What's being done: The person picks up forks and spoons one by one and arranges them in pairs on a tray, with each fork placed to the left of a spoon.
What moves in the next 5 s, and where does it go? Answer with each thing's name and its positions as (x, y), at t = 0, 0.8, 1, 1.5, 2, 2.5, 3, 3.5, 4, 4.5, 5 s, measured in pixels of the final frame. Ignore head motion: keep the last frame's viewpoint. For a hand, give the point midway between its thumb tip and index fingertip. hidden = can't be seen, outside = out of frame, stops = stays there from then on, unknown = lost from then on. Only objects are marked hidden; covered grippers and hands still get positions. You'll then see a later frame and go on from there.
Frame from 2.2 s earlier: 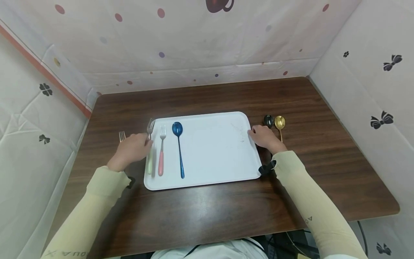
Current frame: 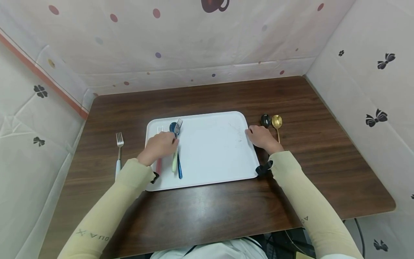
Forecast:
green-handled fork: (177, 145) (185, 148) (187, 148) (190, 148) stops
left hand: (176, 145) (186, 145) (187, 146) (190, 145) (190, 146) (190, 145) (192, 144) (191, 143) (186, 143) (180, 143) (169, 142)

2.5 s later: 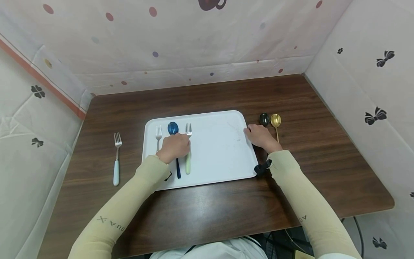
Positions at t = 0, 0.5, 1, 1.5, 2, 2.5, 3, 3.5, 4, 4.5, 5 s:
left hand: (188, 145) (190, 143) (189, 143) (184, 143) (178, 142) (167, 142) (156, 145) (147, 146) (144, 146) stops

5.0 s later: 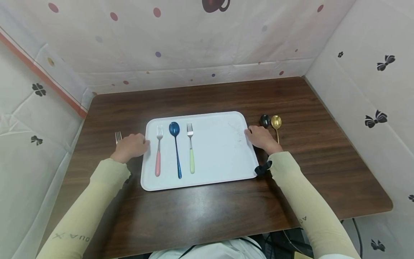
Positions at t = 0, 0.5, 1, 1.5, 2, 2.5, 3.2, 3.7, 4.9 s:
black spoon: (268, 141) (268, 141) (268, 141) (268, 141) (268, 141) (268, 141) (268, 142) (267, 142) (247, 139)
right hand: (249, 131) (249, 131) (251, 134) (253, 133) (262, 130) (271, 132) (270, 136) (269, 136) (248, 134)

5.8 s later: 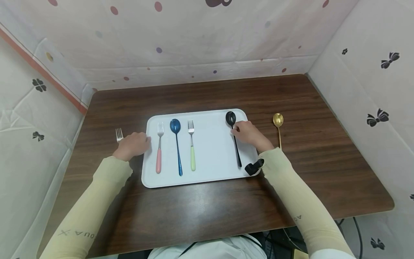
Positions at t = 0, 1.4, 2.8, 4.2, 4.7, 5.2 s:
black spoon: (235, 140) (221, 142) (212, 144) stops
right hand: (235, 133) (220, 136) (211, 137) stops

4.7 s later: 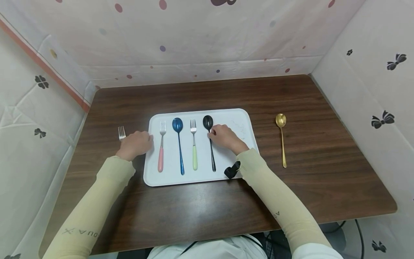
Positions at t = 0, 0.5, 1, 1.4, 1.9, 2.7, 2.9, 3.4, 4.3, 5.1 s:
right hand: (211, 137) (212, 136) (215, 135) (219, 134) (224, 132) (236, 128) (240, 127) (251, 126) (254, 130) (254, 131)

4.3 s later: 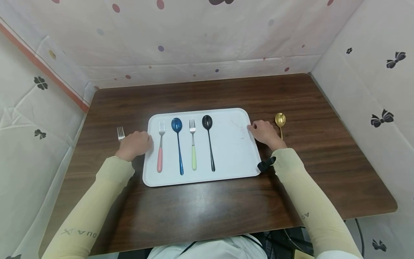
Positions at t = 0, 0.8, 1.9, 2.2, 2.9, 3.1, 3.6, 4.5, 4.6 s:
left hand: (147, 141) (147, 141) (129, 139) (123, 146) (119, 149) (118, 152) (120, 158) stops

